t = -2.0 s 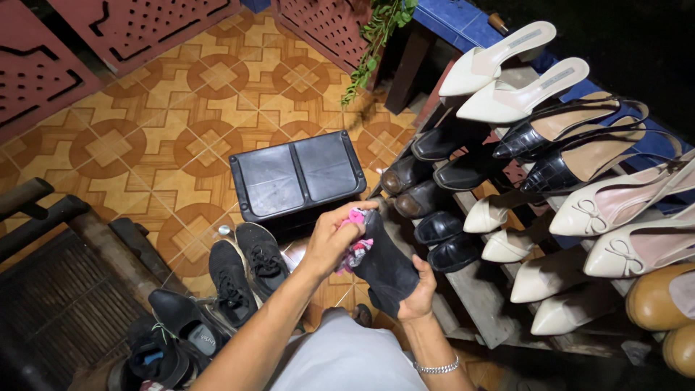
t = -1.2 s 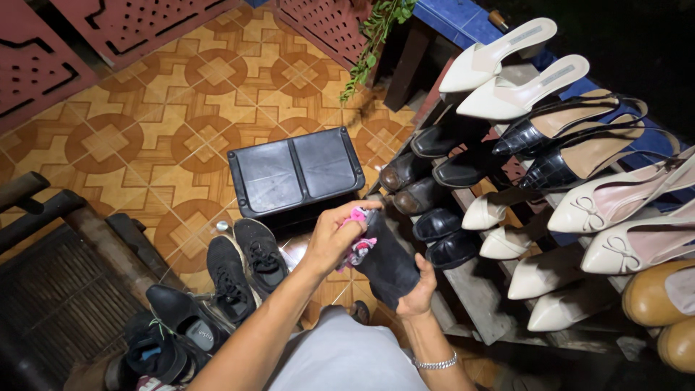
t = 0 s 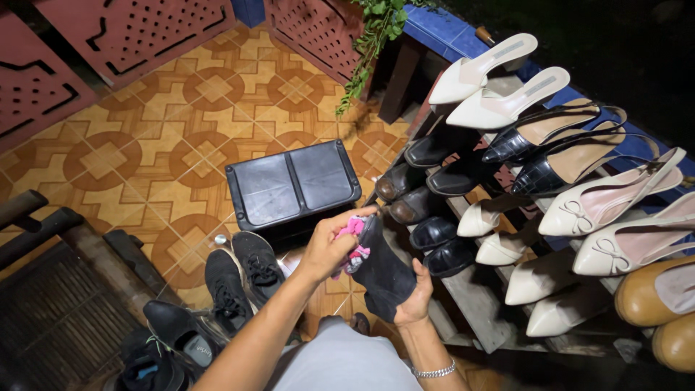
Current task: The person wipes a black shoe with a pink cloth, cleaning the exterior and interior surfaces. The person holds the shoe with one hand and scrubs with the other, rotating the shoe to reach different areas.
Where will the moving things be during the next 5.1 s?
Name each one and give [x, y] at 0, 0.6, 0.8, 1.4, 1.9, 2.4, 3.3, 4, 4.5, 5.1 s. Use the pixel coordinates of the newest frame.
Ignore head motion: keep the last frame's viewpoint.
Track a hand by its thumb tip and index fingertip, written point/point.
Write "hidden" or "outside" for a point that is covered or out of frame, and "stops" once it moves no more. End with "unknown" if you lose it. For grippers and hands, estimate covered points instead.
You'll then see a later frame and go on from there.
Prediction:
black ankle boot: [383, 272] [389, 263] [394, 255] [405, 257] [407, 259] [418, 266] [414, 259] [419, 261] stops
pink patterned cloth: [354, 239] [350, 253] [347, 254] [339, 272] [336, 275] [326, 277] [334, 270] [331, 248] [327, 270] [334, 265]
left hand: [352, 242]/[374, 215] [353, 242]/[383, 220] [345, 242]/[367, 221] [348, 253]/[368, 240] [349, 253]/[366, 243] [343, 250]/[358, 249] [339, 251]/[356, 242] [340, 253]/[343, 253] [337, 255]/[341, 257] [340, 257]/[336, 254]
right hand: [418, 258]/[376, 245] [417, 267]/[393, 245] [408, 272]/[395, 246] [409, 279]/[397, 262] [412, 281]/[401, 260] [408, 287]/[406, 264] [413, 281]/[404, 264] [415, 283]/[409, 268] stops

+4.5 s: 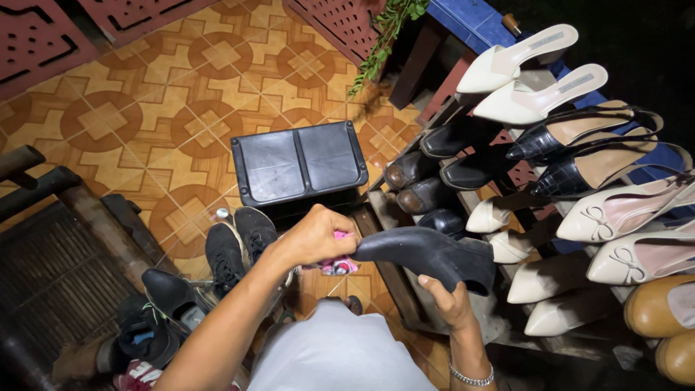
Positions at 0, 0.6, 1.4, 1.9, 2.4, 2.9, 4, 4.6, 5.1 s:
black ankle boot: [431, 256] [434, 254] [436, 252] [430, 252] [429, 253] [414, 247] [380, 211] [388, 250] [389, 265]
pink patterned cloth: [340, 256] [346, 251] [346, 253] [342, 248] [338, 261] [353, 255] [402, 229] [380, 202] [403, 243]
left hand: [352, 242]/[354, 243] [354, 244]/[349, 240] [356, 244]/[351, 240] [350, 247]/[355, 239] [350, 241]/[351, 242] [367, 229]/[374, 226] [396, 261]/[409, 232] [372, 210]/[370, 199] [384, 252]/[401, 243]
right hand: [427, 279]/[420, 258] [426, 276]/[420, 257] [426, 274]/[423, 259] [429, 274]/[423, 261] [429, 275]/[421, 264] [434, 260]/[425, 244] [426, 240]/[401, 222] [396, 257]/[383, 246] [374, 276]/[371, 271]

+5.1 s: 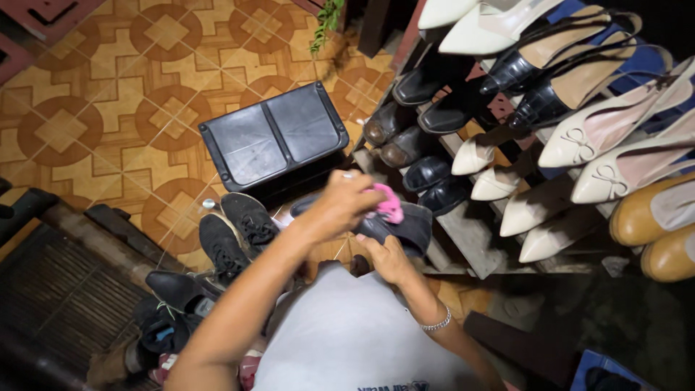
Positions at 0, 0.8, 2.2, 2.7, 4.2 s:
black ankle boot: [380, 225] [390, 228] [383, 200] [386, 198] [411, 148]
pink patterned cloth: [387, 203] [382, 207] [340, 130] [367, 166] [395, 185]
left hand: [370, 216]/[385, 203] [369, 217]/[384, 207] [337, 147]/[338, 126] [364, 182]/[366, 167] [375, 216]/[398, 200]
right hand: [366, 239]/[364, 234] [372, 245]/[370, 241] [411, 208]/[390, 195] [406, 201]/[388, 185] [435, 171]/[414, 159]

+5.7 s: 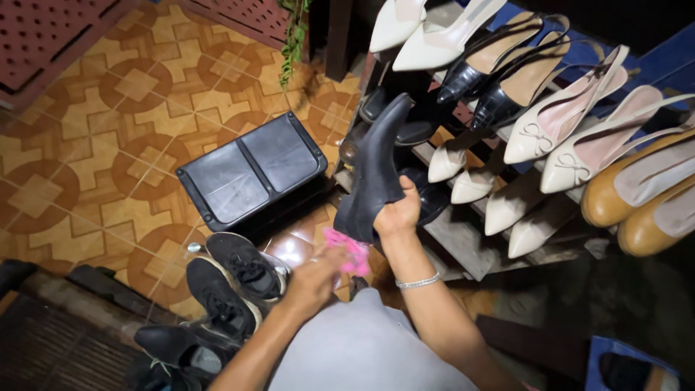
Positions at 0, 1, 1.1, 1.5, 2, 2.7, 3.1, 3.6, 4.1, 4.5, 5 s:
black ankle boot: [372, 174] [345, 212] [350, 204] [360, 195] [371, 213] [361, 210] [356, 208] [366, 217] [363, 203] [372, 238] [364, 255]
pink patterned cloth: [347, 252] [300, 219] [334, 225] [360, 218] [362, 244] [363, 215] [377, 226] [322, 231] [338, 221] [355, 210] [357, 187]
left hand: [339, 274]/[347, 251] [309, 230]/[291, 202] [335, 247]/[322, 217] [346, 232]/[353, 209] [351, 281]/[365, 253] [357, 221]/[350, 218] [363, 252]/[370, 231] [328, 232]/[327, 207] [339, 199]/[335, 187] [362, 224]/[352, 194] [362, 174]/[359, 171]
right hand: [405, 177]/[385, 159] [347, 224]/[343, 212] [355, 221]/[347, 214] [361, 224]/[356, 210] [384, 210]/[377, 203] [365, 224]/[354, 221] [381, 216]/[370, 215] [382, 202]/[365, 201] [370, 211]/[361, 199] [374, 207]/[366, 194] [362, 212]/[361, 219]

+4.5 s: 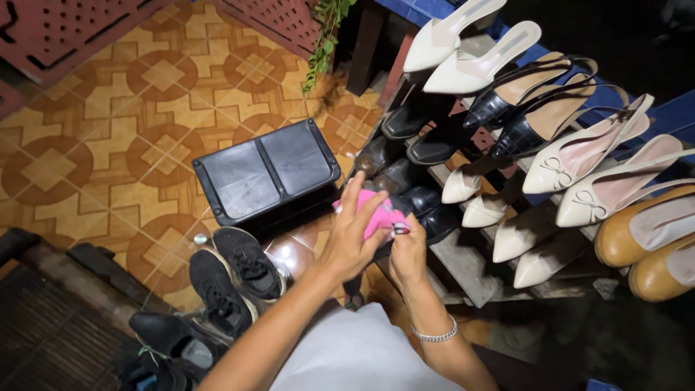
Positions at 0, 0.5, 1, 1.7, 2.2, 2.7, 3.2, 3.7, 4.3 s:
black ankle boot: [384, 245] [375, 261] [403, 215] [390, 231] [390, 239] [407, 241] [400, 251] [413, 251] [415, 252]
pink patterned cloth: [377, 215] [376, 194] [379, 245] [325, 214] [403, 240] [348, 227] [332, 223] [347, 227] [337, 231]
left hand: [381, 230]/[376, 199] [384, 182]/[380, 179] [368, 254]/[378, 225] [324, 222]/[322, 201] [397, 251]/[407, 236] [335, 243]/[346, 223] [325, 234]/[333, 224] [345, 235]/[349, 207] [352, 234]/[342, 221]
right hand: [391, 216]/[385, 202] [379, 218]/[376, 225] [423, 201]/[415, 199] [399, 244]/[390, 238] [390, 259]/[383, 236] [404, 252]/[400, 248] [401, 259]/[394, 242] [412, 259]/[405, 244] [406, 263]/[403, 246]

